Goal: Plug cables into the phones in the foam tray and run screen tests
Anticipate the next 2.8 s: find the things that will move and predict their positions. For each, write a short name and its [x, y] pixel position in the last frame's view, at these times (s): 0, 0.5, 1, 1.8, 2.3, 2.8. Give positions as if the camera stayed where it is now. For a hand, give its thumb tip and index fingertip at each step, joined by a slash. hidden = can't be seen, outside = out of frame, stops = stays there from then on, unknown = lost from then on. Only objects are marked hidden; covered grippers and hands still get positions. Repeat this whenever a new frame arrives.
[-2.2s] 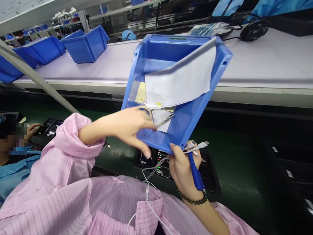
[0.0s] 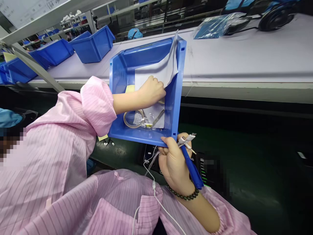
blue plastic bin: [148, 91] [148, 97] [146, 94] [152, 61] outside outside
yellow sticker sheet: [139, 93] [147, 84] [136, 162] [133, 76] [142, 41] [225, 154]
white paper sheet: [157, 73] [168, 60] [149, 90] hidden hidden hidden
blue pen: [192, 168] [196, 168] [192, 169] outside outside outside
bunch of white cables: [156, 157] [156, 159] [153, 158] [213, 224] outside outside
left hand: [157, 98]/[158, 98] [150, 66]/[140, 80] [121, 137]/[120, 149] [131, 67]/[123, 69] [154, 22]/[137, 32] [249, 178]/[229, 174]
right hand: [162, 136]/[179, 144] [164, 137]/[182, 144] [162, 137]/[181, 145] [254, 224]/outside unknown

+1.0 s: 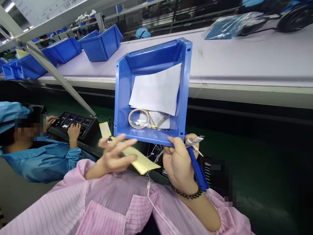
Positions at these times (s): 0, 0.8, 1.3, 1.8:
blue plastic bin: [153, 93] [164, 60] outside outside
yellow sticker sheet: [139, 160] [140, 76] [152, 41] [232, 157]
blue pen: [197, 169] outside outside outside
bunch of white cables: [157, 157] [215, 226] outside outside
left hand: [126, 135]/[124, 146] [139, 66]/[131, 69] [164, 22]/[147, 32] [256, 183]/[235, 177]
right hand: [168, 136]/[186, 145] [259, 229]/outside unknown

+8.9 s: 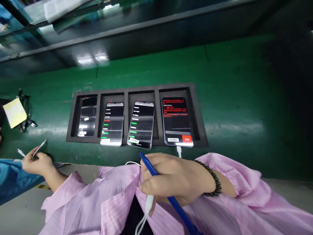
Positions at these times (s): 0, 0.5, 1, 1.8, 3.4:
blue pen: [169, 195] [183, 184] [171, 198] [216, 174] [284, 183]
bunch of white cables: [147, 209] [168, 216] [136, 210] [139, 175] [172, 179]
right hand: [147, 200]/[145, 198] [142, 213]/[142, 194] [141, 215]/[139, 194] [185, 160]/[184, 158] [240, 149]/[232, 153]

